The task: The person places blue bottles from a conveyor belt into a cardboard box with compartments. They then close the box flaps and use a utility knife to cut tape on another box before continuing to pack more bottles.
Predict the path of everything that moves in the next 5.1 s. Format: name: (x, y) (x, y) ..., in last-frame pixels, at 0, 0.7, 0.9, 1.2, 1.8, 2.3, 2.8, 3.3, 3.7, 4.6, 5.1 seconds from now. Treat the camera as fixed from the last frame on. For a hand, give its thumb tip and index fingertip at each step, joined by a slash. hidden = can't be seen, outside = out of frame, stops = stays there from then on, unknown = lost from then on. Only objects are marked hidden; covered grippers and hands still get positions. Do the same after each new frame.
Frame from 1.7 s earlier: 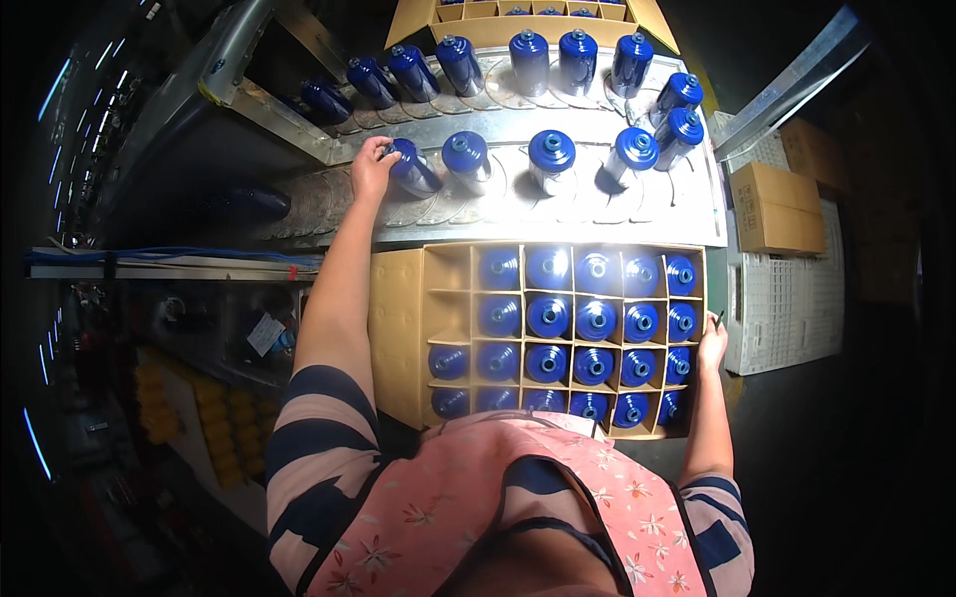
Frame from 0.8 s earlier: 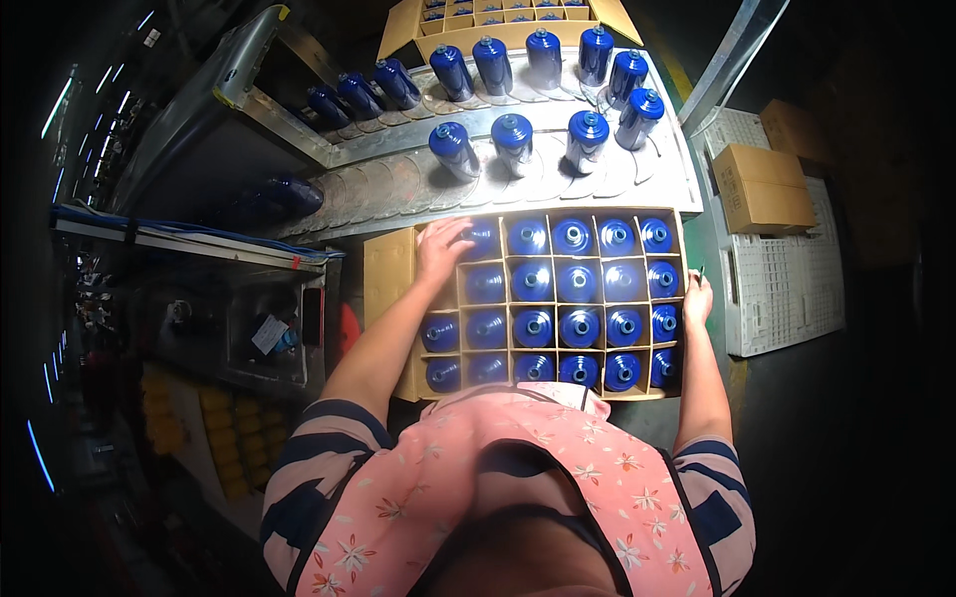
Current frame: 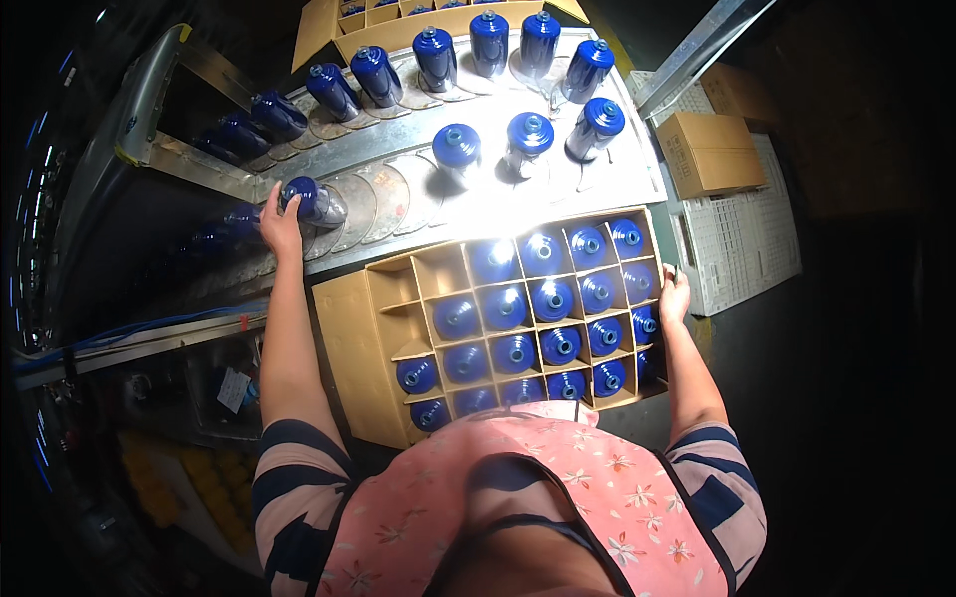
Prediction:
cardboard box with dividers: (523, 325) (517, 333) (517, 333) (517, 333) (517, 333) (526, 329) (532, 317) (531, 327) (503, 318) (524, 323) (515, 331)
blue bottle: (314, 201) (252, 250) (252, 250) hidden hidden hidden hidden hidden hidden hidden hidden
blue bottle: (494, 258) (491, 270) (496, 276) (522, 184) (516, 156) (459, 188) (459, 188) (459, 188) hidden hidden hidden
left hand: (294, 198)/(281, 188) (461, 336)/(454, 313) (464, 339)/(456, 317) (456, 330)/(449, 308) (458, 331)/(451, 311) (462, 336)/(454, 314) (460, 365)/(448, 344) (417, 408)/(402, 397) (390, 412)/(382, 406) (405, 404)/(395, 394) (345, 368)/(333, 353)
right hand: (669, 267)/(665, 264) (501, 280)/(496, 258) (498, 279)/(497, 258) (532, 180)/(535, 157) (526, 138)/(538, 131) (660, 175)/(656, 168) (683, 239)/(682, 227) (666, 244)/(666, 230) (636, 231)/(635, 216) (657, 232)/(659, 224) (646, 242)/(650, 233)

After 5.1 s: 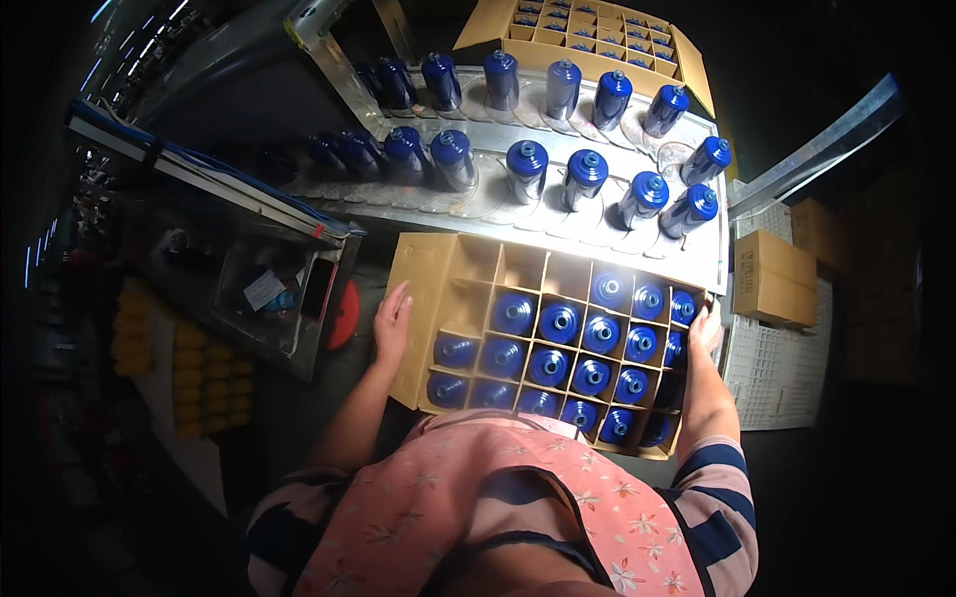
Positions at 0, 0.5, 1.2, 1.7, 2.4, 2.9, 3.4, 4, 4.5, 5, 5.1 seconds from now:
blue bottle: (454, 351) (454, 351) (454, 351) (455, 329) (409, 141) (402, 143) (402, 143) hidden hidden hidden hidden
blue bottle: (511, 312) (511, 312) (511, 312) (511, 312) (511, 312) (511, 312) (514, 288) (430, 168) (439, 144) (409, 135) (409, 135)
blue bottle: (559, 321) (559, 321) (559, 321) (559, 321) (559, 321) (559, 321) (559, 321) (559, 321) (559, 321) (578, 303) (579, 303)
left hand: (411, 300)/(406, 282) (489, 145)/(487, 129) (463, 267)/(468, 260) (449, 330)/(457, 309) (391, 132)/(384, 117) (460, 175)/(462, 161) (514, 294)/(526, 274) (393, 170)/(391, 143) (426, 131)/(416, 117) (580, 301)/(594, 284) (582, 306)/(595, 286)
right hand: (706, 305)/(711, 300) (697, 307)/(705, 301) (707, 305)/(715, 299) (702, 280)/(706, 288) (709, 283)/(714, 291) (708, 294)/(713, 300) (699, 275)/(704, 283) (715, 291)/(720, 297) (712, 287)/(717, 293) stops

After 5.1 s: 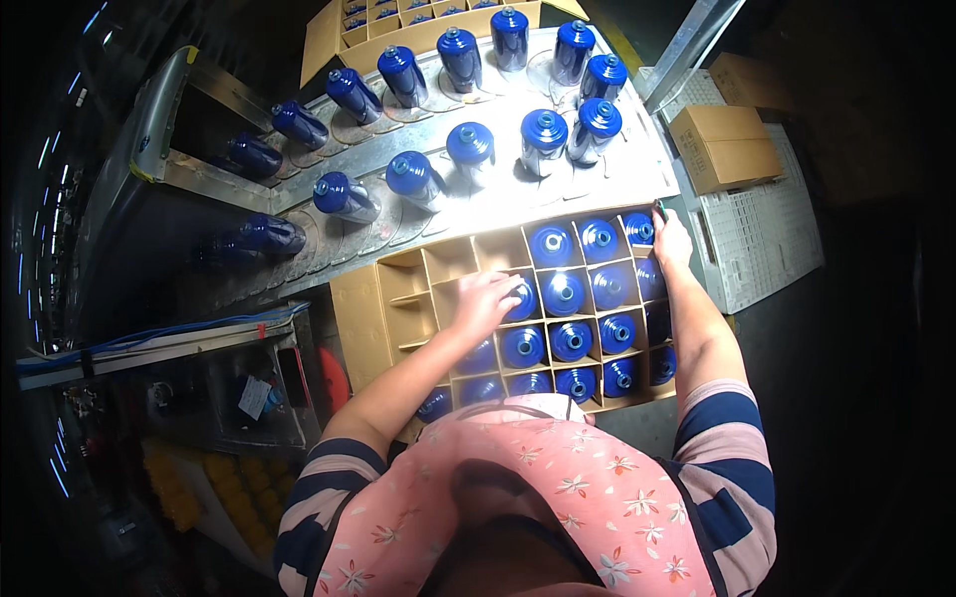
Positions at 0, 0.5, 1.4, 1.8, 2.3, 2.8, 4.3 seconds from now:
blue bottle: (517, 300) (489, 314) (277, 204) (277, 204) (277, 204) hidden hidden
blue bottle: (551, 245) (551, 245) (551, 245) (551, 245) (551, 245) (551, 245) (351, 191)
left hand: (517, 307)/(522, 281) (474, 309)/(472, 284) (375, 173)/(360, 150) (360, 184)/(348, 167) (341, 183)/(323, 163) (368, 169)/(358, 153) (330, 183)/(322, 171)

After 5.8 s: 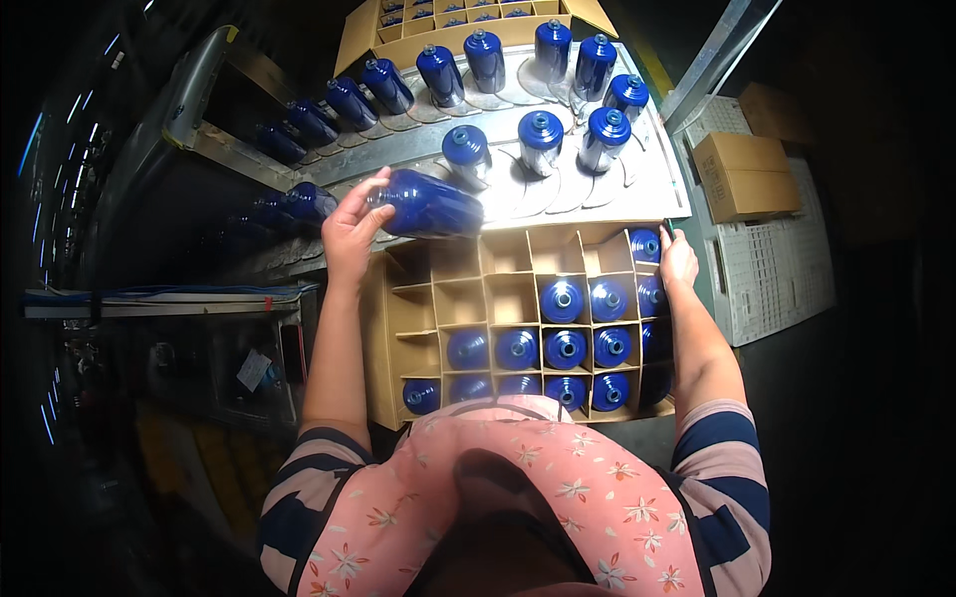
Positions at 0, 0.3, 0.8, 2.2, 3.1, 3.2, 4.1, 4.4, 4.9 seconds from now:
blue bottle: (423, 204) (425, 166) (353, 196) hidden hidden hidden hidden hidden hidden
blue bottle: (468, 349) (468, 349) (467, 351) (442, 158) hidden hidden hidden hidden hidden
blue bottle: (421, 396) (421, 396) (421, 396) (421, 396) (421, 396) (421, 396) (423, 407) (422, 412) (310, 348)
left hand: (390, 209)/(387, 182) (414, 157)/(407, 142) (473, 323)/(481, 314) (504, 141)/(498, 120) (509, 153)/(499, 129) (486, 184)/(480, 162) (411, 395)/(412, 381) (420, 415)/(425, 397) (292, 348)/(282, 326)

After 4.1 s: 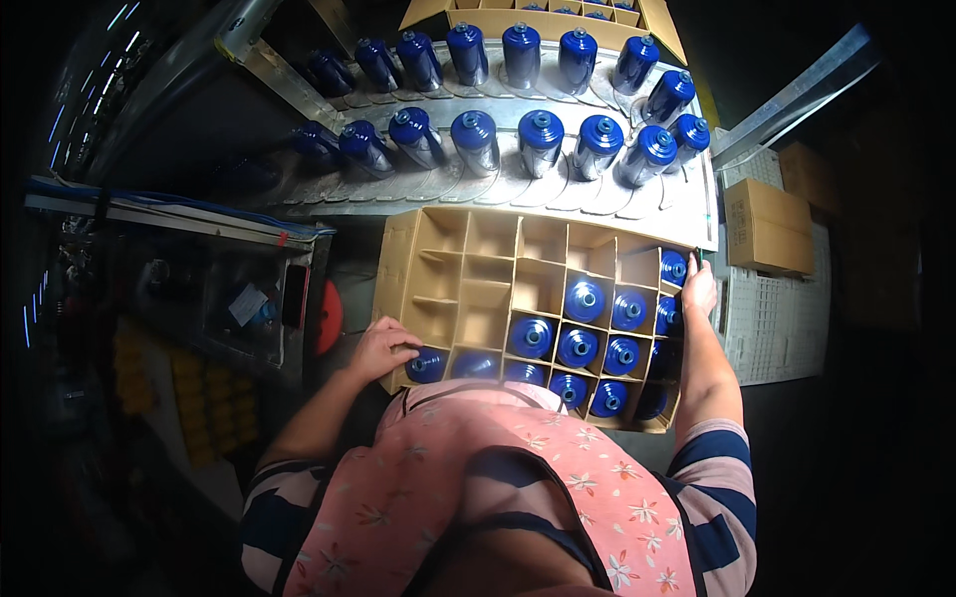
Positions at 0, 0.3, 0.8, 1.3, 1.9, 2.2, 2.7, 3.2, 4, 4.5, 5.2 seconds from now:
blue bottle: (426, 363) (423, 368) (340, 266) (335, 135) (320, 115) (320, 115) hidden hidden hidden hidden hidden
blue bottle: (584, 300) (584, 300) (584, 300) (584, 300) (584, 300) (584, 300) (584, 300) (584, 300) (588, 294) (585, 297) (427, 166)
left hand: (411, 349)/(416, 335) (414, 372)/(424, 355) (307, 268)/(303, 242) (315, 134)/(307, 128) (423, 118)/(418, 99) (448, 122)/(445, 103) (562, 128)/(561, 110) (566, 254)/(577, 245) (603, 295)/(616, 288) (582, 306)/(597, 292) (406, 166)/(401, 136)

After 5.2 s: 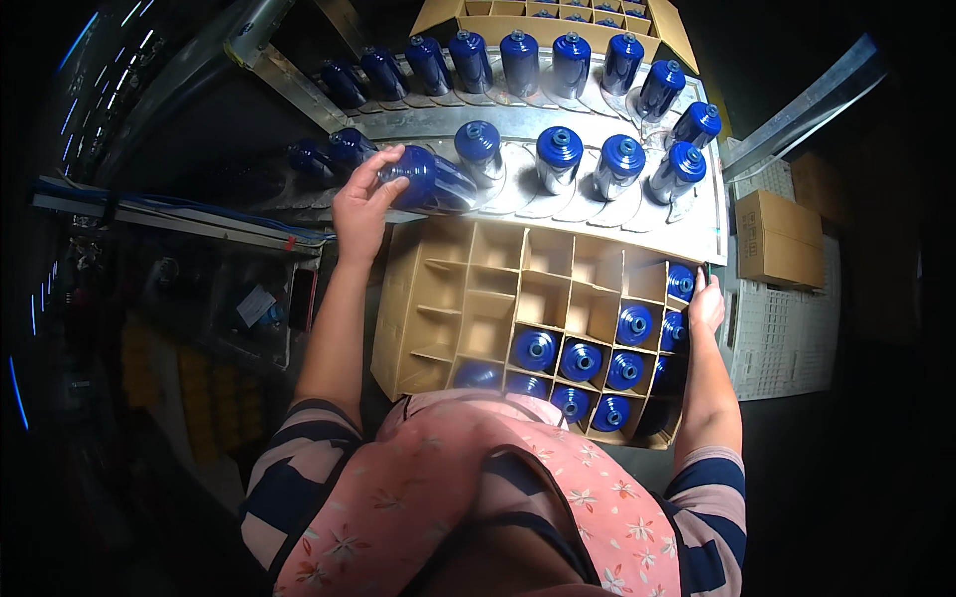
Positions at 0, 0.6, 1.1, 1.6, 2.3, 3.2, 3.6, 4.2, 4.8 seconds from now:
blue bottle: (427, 181) (455, 139) (423, 152) hidden hidden hidden hidden hidden hidden
blue bottle: (533, 349) (533, 349) (533, 349) (543, 356) (532, 351) (446, 189) (474, 144) (394, 139) hidden
left hand: (405, 181)/(400, 152) (446, 135)/(440, 115) (505, 374)/(517, 367) (545, 364)/(558, 340) (528, 359)/(545, 344) (422, 190)/(420, 162) (472, 131)/(467, 115) (455, 146)/(449, 129) (582, 258)/(592, 243)

